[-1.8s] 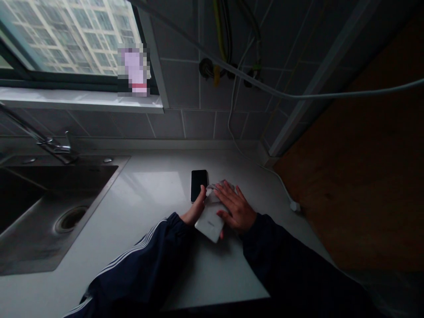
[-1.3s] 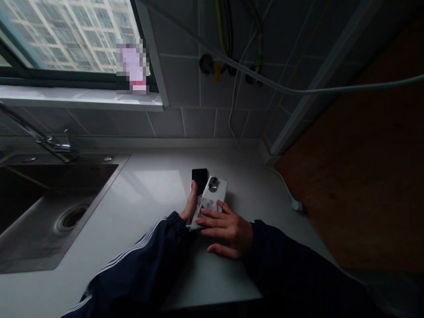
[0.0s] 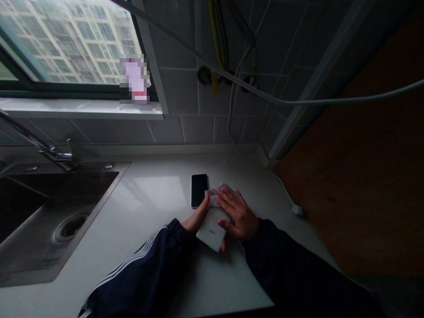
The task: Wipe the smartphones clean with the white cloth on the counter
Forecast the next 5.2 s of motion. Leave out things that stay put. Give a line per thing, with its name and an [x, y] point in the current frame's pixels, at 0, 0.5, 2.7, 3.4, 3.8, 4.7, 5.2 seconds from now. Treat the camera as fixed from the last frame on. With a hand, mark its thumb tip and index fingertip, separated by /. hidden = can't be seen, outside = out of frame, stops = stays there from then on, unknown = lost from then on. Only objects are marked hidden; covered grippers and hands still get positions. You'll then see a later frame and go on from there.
white-backed smartphone: [216, 222] [215, 214] hidden [214, 214] [216, 215] [215, 217] [210, 206]
white cloth: [221, 195] [216, 210] [224, 210] [220, 196] [221, 198] [216, 204] [212, 217]
right hand: [218, 223]/[214, 197] [220, 221]/[211, 214] [228, 201]/[224, 212] [224, 206]/[220, 195] [221, 210]/[219, 192] [217, 224]/[210, 202] [210, 239]/[207, 205]

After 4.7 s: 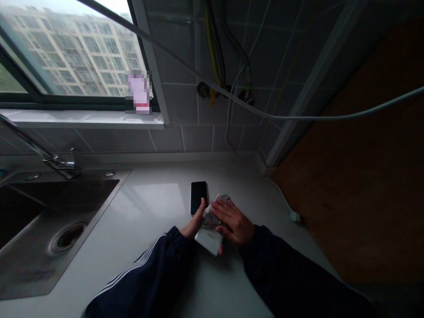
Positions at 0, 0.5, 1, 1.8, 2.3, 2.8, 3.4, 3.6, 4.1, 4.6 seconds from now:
white-backed smartphone: [214, 225] [209, 214] [216, 197] [212, 199] [213, 207] [218, 212] [221, 217] [220, 219] [221, 217] [222, 224]
white cloth: [215, 211] [212, 224] [225, 205] [220, 237] [245, 194] [217, 207] [219, 203] [220, 199] [220, 208] [219, 201]
left hand: [207, 199]/[224, 200] [200, 197]/[223, 202] [200, 195]/[214, 190] [198, 190]/[210, 184] [202, 195]/[222, 197] [205, 196]/[226, 199] [207, 196]/[225, 197] [209, 197]/[224, 196] [207, 198]/[225, 199] [213, 200]/[225, 197]
right hand: [216, 232]/[209, 209] [209, 248]/[207, 212] [224, 214]/[220, 200] [217, 220]/[213, 217] [245, 188]/[241, 187] [213, 236]/[208, 208] [216, 225]/[210, 204] [217, 220]/[214, 198] [214, 230]/[208, 207] [215, 220]/[213, 198]

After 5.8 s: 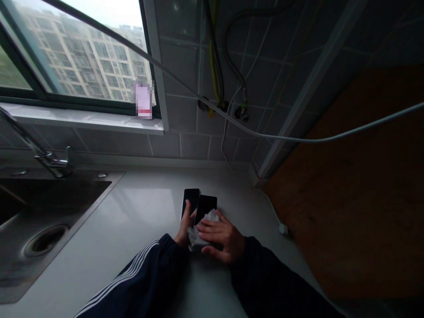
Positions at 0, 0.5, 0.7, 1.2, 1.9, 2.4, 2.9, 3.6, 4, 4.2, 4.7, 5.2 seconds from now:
white-backed smartphone: [205, 221] [211, 227] [209, 226] [206, 222] [214, 209] stops
black smartphone with silver rim: [190, 204] [190, 204] [190, 204] [190, 204] [190, 204] [190, 204] [190, 204] [190, 204] [190, 204] [191, 205] [194, 203] [198, 200]
white cloth: [203, 231] [208, 217] [207, 216] [205, 231] [215, 212] [215, 214] [214, 217] [217, 213] [212, 221] stops
left hand: [191, 202]/[211, 205] [197, 203]/[216, 207] [198, 201]/[218, 208] [197, 200]/[218, 206] [209, 207]/[220, 209] [212, 210]/[217, 211] [218, 217]/[213, 208] [221, 218]/[212, 209] [200, 206]/[189, 187] [201, 206]/[187, 184] [202, 207]/[184, 196] [204, 199]/[194, 194]
right hand: [202, 254]/[196, 237] [203, 244]/[201, 214] [202, 249]/[202, 214] [216, 235]/[201, 228] [224, 223]/[209, 207] [222, 228]/[213, 209] [214, 228]/[209, 211] [217, 230]/[207, 215] stops

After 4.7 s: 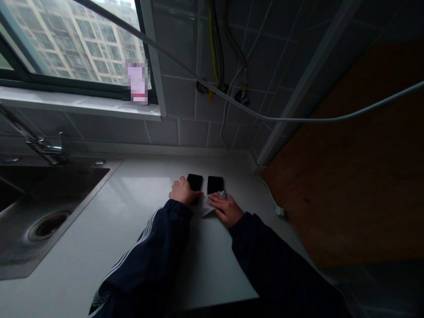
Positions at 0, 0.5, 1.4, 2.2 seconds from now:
black smartphone with silver rim: [194, 188] [198, 184] [206, 196] [205, 195]
white cloth: [211, 203] [213, 203] [232, 182] [202, 195]
left hand: [202, 193]/[185, 182] [204, 184]/[194, 180] [197, 184]/[211, 186] [192, 182]/[206, 184]
right hand: [216, 211]/[205, 203] [217, 210]/[205, 202] [232, 183]/[228, 176] [198, 213]/[194, 199]

